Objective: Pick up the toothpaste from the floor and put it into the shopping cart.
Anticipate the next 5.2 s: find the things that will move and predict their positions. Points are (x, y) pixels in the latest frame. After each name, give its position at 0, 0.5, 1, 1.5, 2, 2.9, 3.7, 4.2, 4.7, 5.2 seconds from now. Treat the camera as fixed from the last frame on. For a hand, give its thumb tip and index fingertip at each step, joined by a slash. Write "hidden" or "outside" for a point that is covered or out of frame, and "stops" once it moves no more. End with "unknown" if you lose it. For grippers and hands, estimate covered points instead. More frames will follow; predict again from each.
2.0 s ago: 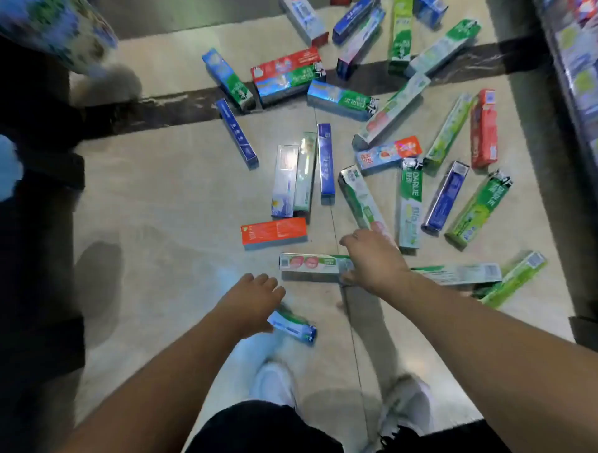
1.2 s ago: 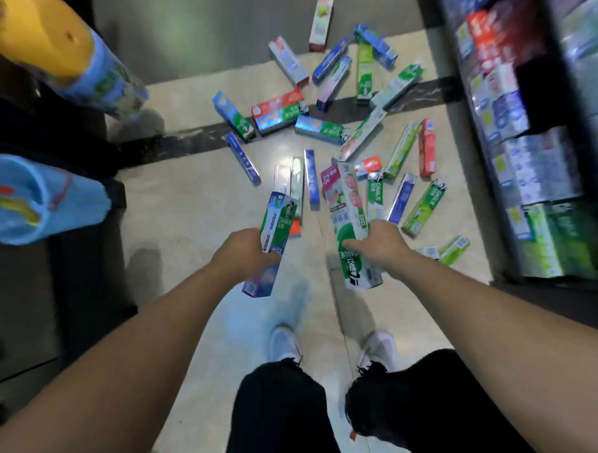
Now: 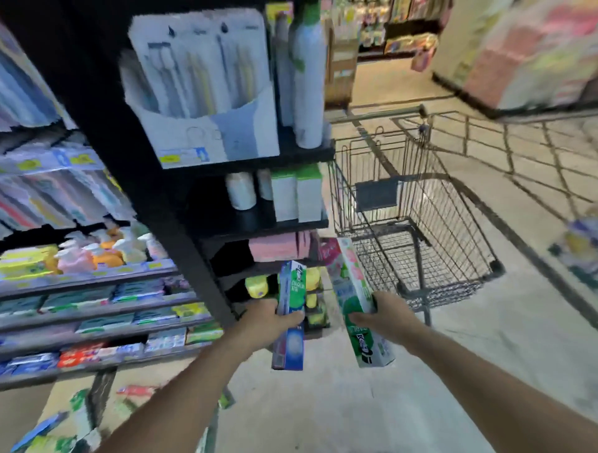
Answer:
blue and green toothpaste box: (291, 316) (426, 267) (420, 220) (406, 233) (390, 282) (389, 290) stops
white and green peach toothpaste box: (357, 302) (482, 279) (464, 232) (426, 233) (407, 273) (401, 287) stops
left hand: (305, 314)/(291, 324) (449, 263)/(432, 271) (433, 213)/(426, 218) (413, 232)/(408, 233) (399, 279)/(389, 286) (416, 255)/(414, 257) (266, 418)/(234, 429) outside outside outside
right hand: (349, 316)/(365, 313) (479, 284)/(492, 285) (457, 229)/(470, 234) (424, 232)/(432, 234) (404, 271)/(415, 270) (442, 265)/(440, 267) unknown

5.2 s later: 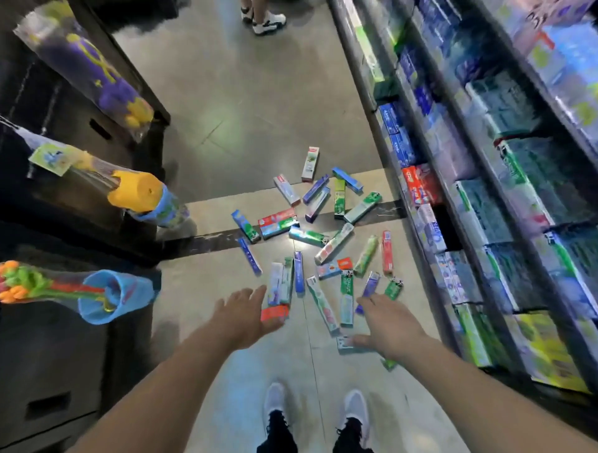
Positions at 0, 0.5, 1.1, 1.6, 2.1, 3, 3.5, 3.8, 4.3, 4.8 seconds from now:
orange and blue toothpaste box: (274, 313) (274, 313) (281, 299) (339, 230) outside hidden hidden outside outside outside
white and green toothpaste box with pink end: (355, 344) (367, 342) (346, 320) (415, 314) outside hidden hidden outside outside outside
left hand: (284, 318)/(262, 285) (281, 325)/(273, 306) (280, 309)/(271, 303) (348, 241)/(324, 218) unknown
right hand: (342, 341)/(359, 305) (348, 353)/(352, 333) (342, 330)/(347, 316) (396, 294)/(442, 278) unknown

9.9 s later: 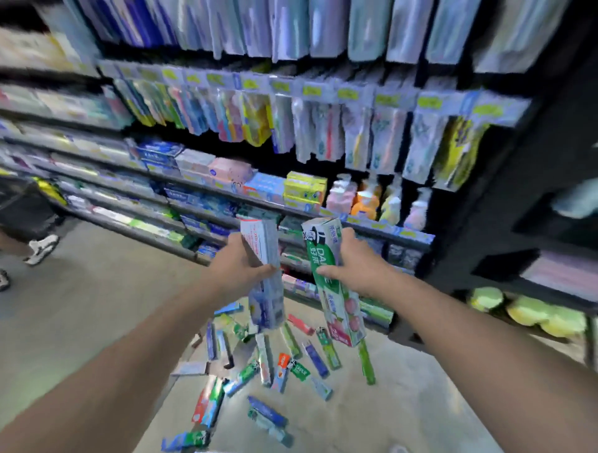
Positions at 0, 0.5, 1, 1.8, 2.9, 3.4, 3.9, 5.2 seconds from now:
silver and pale blue toothpaste box: (263, 273) outside outside outside outside outside outside hidden
white and green peach toothpaste box: (335, 281) outside outside outside outside outside outside hidden
left hand: (277, 264)/(250, 250) outside outside outside outside outside outside outside
right hand: (314, 267)/(335, 244) outside outside outside outside outside outside outside

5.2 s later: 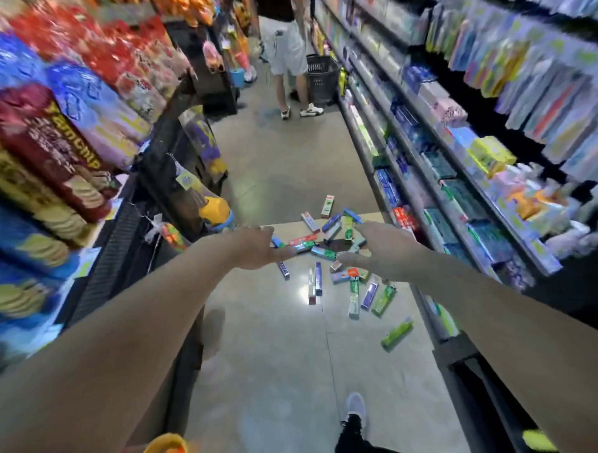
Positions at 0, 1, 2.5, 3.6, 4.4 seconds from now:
dark blue toothpaste box: (282, 268) (282, 268) (278, 261) (367, 115) outside
dark blue toothpaste box: (319, 277) (319, 277) (316, 275) (397, 136) outside
left hand: (296, 252)/(268, 236) (277, 172)/(267, 173) (280, 256)/(274, 244) (373, 117)/(383, 102) outside
right hand: (338, 257)/(356, 234) (303, 171)/(318, 172) (311, 273)/(318, 270) (387, 129)/(405, 142) unknown

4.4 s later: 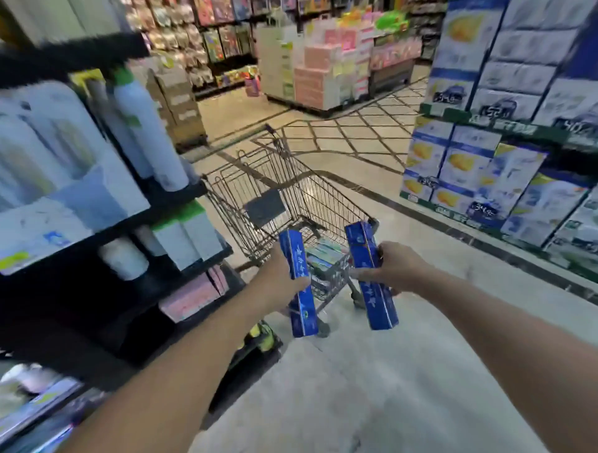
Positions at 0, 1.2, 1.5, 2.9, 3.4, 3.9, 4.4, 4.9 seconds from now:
dark blue toothpaste box: (298, 283) (317, 219) (332, 249) (335, 189) hidden hidden hidden hidden
dark blue toothpaste box: (371, 276) (340, 210) (344, 236) (344, 183) hidden hidden hidden hidden
left hand: (310, 275)/(287, 241) (320, 205)/(302, 199) (333, 235)/(312, 234) (284, 175)/(254, 184) (211, 420)/outside unknown
right hand: (345, 274)/(368, 266) (327, 201)/(336, 200) (336, 228)/(340, 223) (293, 168)/(281, 160) (224, 322)/(199, 309) outside unknown

